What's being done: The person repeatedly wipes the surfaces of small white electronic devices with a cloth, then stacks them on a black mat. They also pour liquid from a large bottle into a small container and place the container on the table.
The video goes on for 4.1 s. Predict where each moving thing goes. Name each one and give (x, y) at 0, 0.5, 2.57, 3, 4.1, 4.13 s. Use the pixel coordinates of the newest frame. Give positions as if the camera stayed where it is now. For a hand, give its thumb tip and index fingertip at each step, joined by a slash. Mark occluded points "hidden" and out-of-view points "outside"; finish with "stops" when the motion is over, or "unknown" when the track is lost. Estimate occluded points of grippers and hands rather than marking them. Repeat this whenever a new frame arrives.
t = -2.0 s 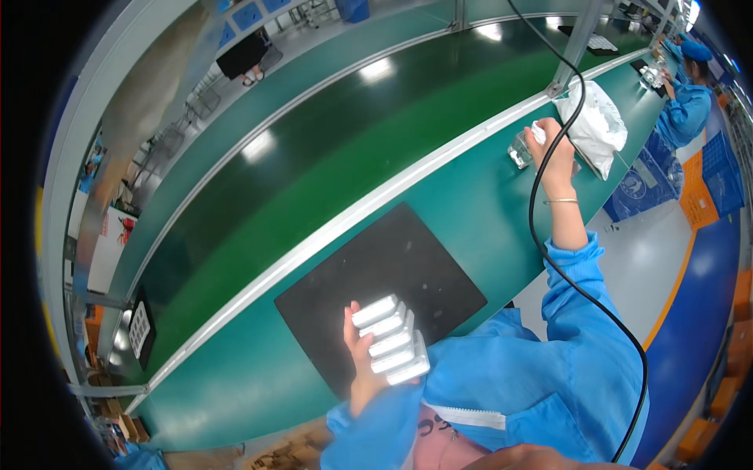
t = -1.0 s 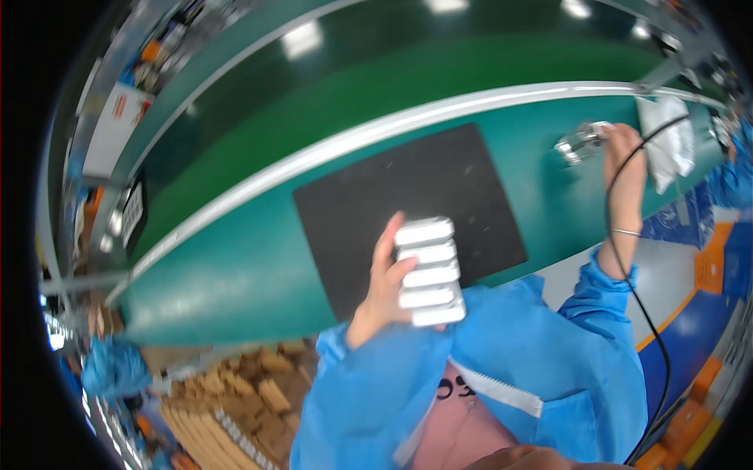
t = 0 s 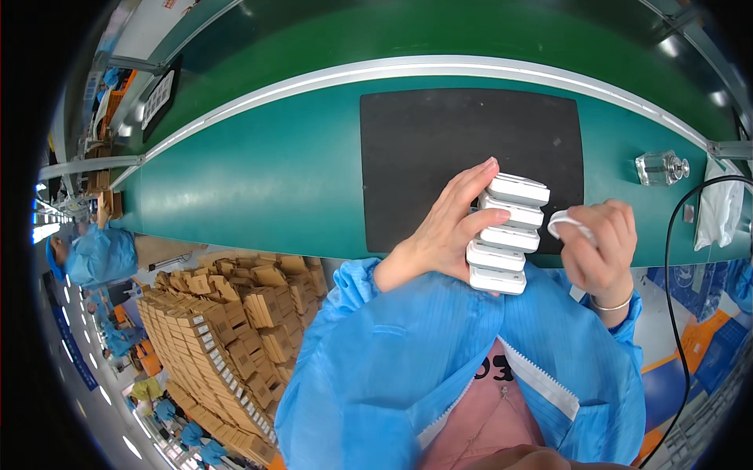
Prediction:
white wiping cloth: (565, 224) (545, 231) (640, 193) stops
set of five white keypad devices: (508, 234) (510, 235) (511, 236) (483, 197) (448, 195) (445, 198)
left hand: (501, 293)/(510, 212) (502, 295)/(512, 213) (504, 291)/(510, 213) (451, 245)/(440, 160) (418, 241)/(421, 158) (420, 242)/(420, 161)
right hand: (566, 239)/(558, 225) (547, 243)/(538, 228) (527, 244)/(556, 165) (505, 233)/(524, 148) (473, 218)/(481, 127) (488, 201)/(497, 124)

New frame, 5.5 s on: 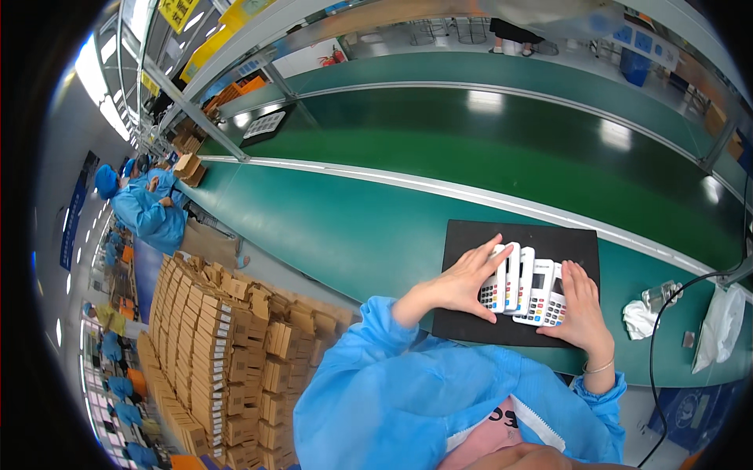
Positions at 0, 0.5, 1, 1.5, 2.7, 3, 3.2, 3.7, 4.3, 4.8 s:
white wiping cloth: (640, 318) (640, 318) (640, 318) (640, 318) (640, 318) (640, 318) (636, 320) (662, 322) (664, 316) (576, 269)
set of five white keypad devices: (526, 286) (521, 284) (526, 287) (524, 290) (505, 271) (495, 271) (491, 272) (491, 268) (506, 272) (512, 270)
left hand: (489, 320)/(508, 244) (484, 320)/(509, 250) (483, 318)/(516, 258) (459, 314)/(447, 257) (449, 289)/(429, 236) (444, 283)/(429, 231) (442, 282)/(429, 232) (442, 280)/(431, 231) (451, 285)/(438, 234) (460, 288)/(443, 235)
right hand: (544, 335)/(567, 265) (534, 336)/(554, 261) (557, 325)/(574, 261) (601, 321)/(600, 298) (579, 304)/(582, 285) (637, 324)/(641, 325) (635, 336)/(646, 334) (684, 308)/(681, 308) (681, 304)/(685, 299) (540, 289)/(539, 277)

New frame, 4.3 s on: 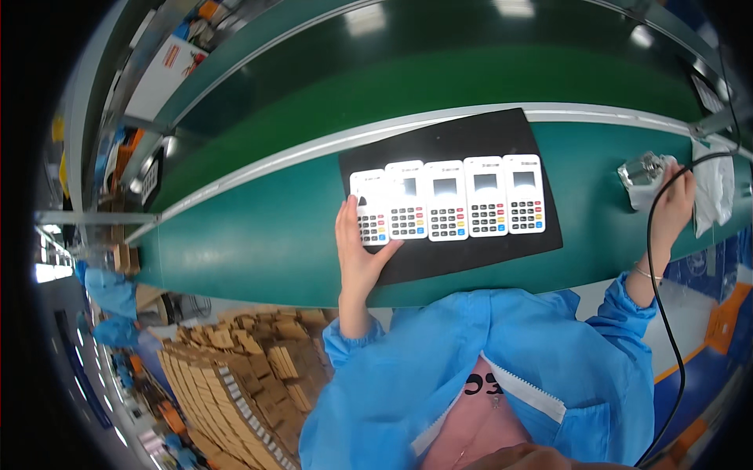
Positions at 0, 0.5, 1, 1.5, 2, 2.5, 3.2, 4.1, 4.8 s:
white wiping cloth: (649, 188) (527, 171) (532, 171) (535, 167) (586, 189) (574, 185) (542, 176) (532, 169) (534, 177)
left hand: (394, 242)/(350, 199) (404, 242)/(355, 198) (418, 233)/(365, 189) (412, 237)/(358, 195) (395, 245)/(349, 201) (396, 246)/(347, 203) (399, 248)/(341, 204) (413, 235)/(352, 191) (402, 242)/(346, 199)
right hand: (665, 171)/(668, 164) (494, 207)/(486, 195) (504, 191)/(499, 179) (535, 179)/(536, 178) (613, 174)/(603, 172) (551, 173)/(552, 168) (527, 199)/(523, 186) (520, 182)/(515, 170) (524, 209)/(510, 198)

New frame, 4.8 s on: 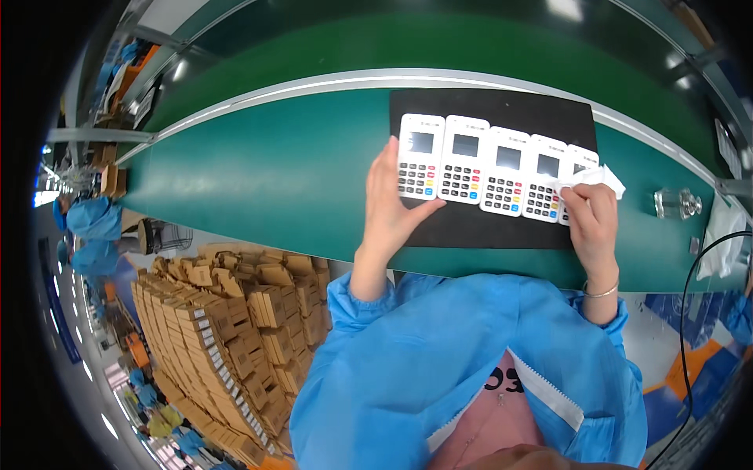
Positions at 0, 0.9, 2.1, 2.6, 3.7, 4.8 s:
white wiping cloth: (595, 180) (583, 176) (621, 194) (627, 189) (642, 220) (617, 187)
set of five white keypad devices: (505, 172) (503, 174) (495, 175) (483, 173) (497, 175) hidden
left hand: (437, 204)/(392, 140) (435, 205)/(391, 141) (426, 205)/(383, 145) stops
right hand: (572, 206)/(566, 191) (548, 201)/(536, 186) (656, 209)/(660, 202) (656, 200)/(649, 187) (671, 214)/(661, 206) (607, 202)/(615, 196)

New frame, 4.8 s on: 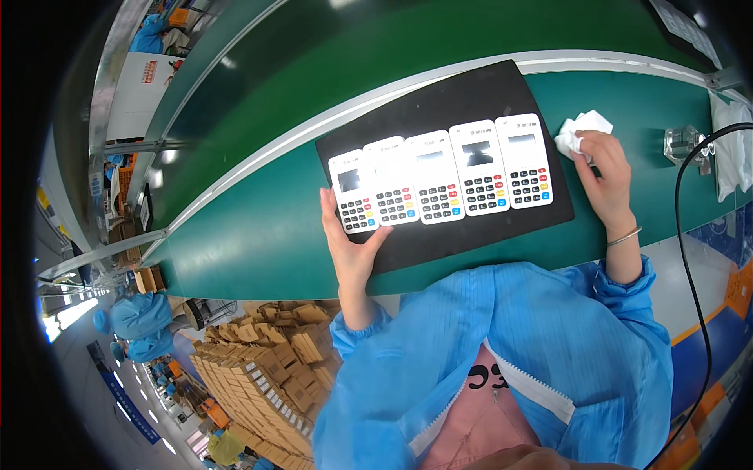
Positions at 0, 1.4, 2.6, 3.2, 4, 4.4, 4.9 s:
white wiping cloth: (581, 133) (554, 206) (572, 128) (673, 120) (661, 104) stops
set of five white keypad devices: hidden (391, 175) (291, 39) (256, 71) stops
black mat: (445, 169) (412, 164) (313, 40) (275, 67) stops
right hand: (577, 153)/(581, 144) (562, 202)/(550, 185) (581, 111)/(576, 104) (634, 126)/(651, 109) (630, 133)/(651, 126) (598, 69)/(596, 45) (549, 7)/(559, 3)

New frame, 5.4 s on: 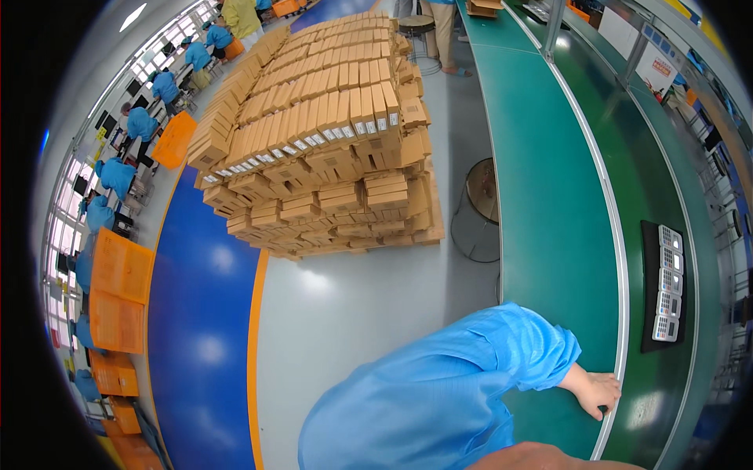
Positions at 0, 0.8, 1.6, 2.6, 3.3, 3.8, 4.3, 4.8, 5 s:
black mat with tape patch: hidden (558, 427) (569, 395) (545, 426) (548, 445) stops
set of five gray-backed devices: hidden (554, 433) (556, 401) (533, 427) (531, 449) (530, 448) stops
left hand: (594, 421)/(599, 416) (619, 381)/(620, 378) (613, 330)/(624, 324) (602, 364)/(612, 356) (497, 403)/(553, 383) (494, 434)/(535, 434) (499, 434)/(528, 433) (496, 402)/(545, 378) (497, 405)/(550, 381)
right hand: (602, 455)/(601, 463) (498, 411)/(508, 402) (519, 452)/(560, 464) (567, 455)/(569, 458) outside outside outside outside outside

